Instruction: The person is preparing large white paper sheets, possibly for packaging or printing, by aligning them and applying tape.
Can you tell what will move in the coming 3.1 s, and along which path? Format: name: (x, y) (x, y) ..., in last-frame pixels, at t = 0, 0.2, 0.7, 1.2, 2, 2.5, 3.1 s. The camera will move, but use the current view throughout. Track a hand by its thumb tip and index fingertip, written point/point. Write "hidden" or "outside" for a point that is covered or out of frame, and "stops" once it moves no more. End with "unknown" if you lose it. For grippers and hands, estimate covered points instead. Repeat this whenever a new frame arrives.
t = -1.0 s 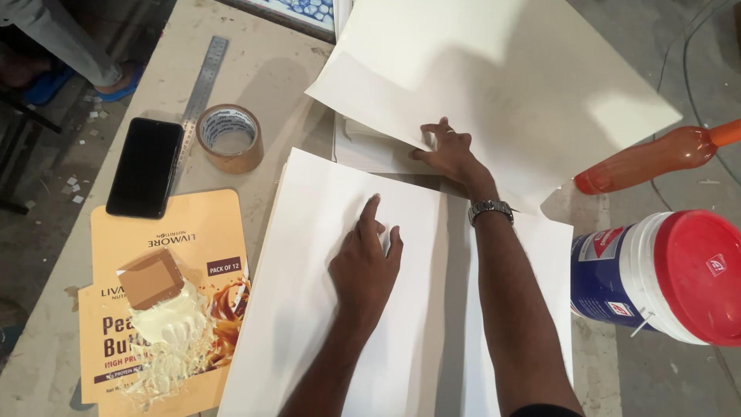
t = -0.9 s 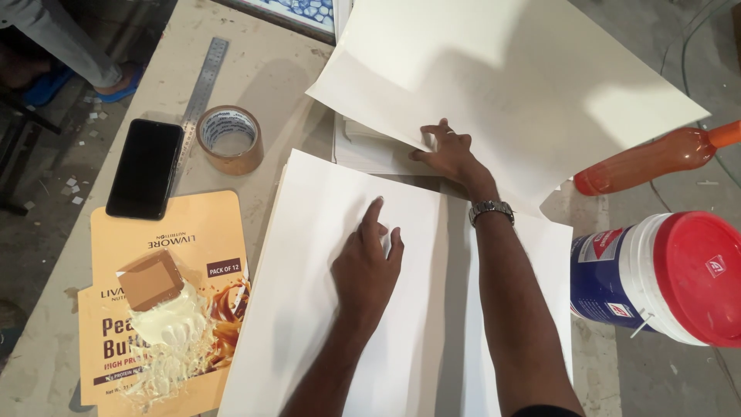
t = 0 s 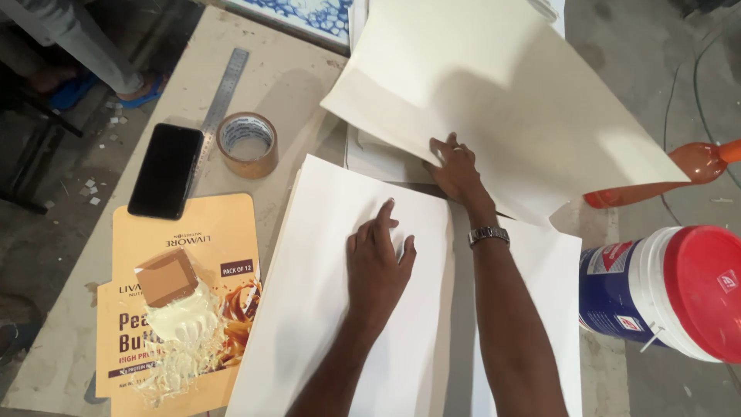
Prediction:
large off-white paper sheet: (486, 98) (487, 107) (496, 100) (484, 106) (574, 82) (564, 121) (527, 172)
left hand: (408, 242)/(389, 203) (409, 242)/(388, 203) (409, 236)/(384, 198) (404, 235)/(377, 199) (401, 262)/(376, 263) (455, 331)/(456, 365) (476, 318)/(485, 319)
right hand: (422, 165)/(432, 142) (427, 161)/(431, 143) (426, 167)/(434, 144) (432, 171)/(432, 152) (502, 130)/(501, 118) (486, 211)/(482, 187) (415, 295)/(430, 263)

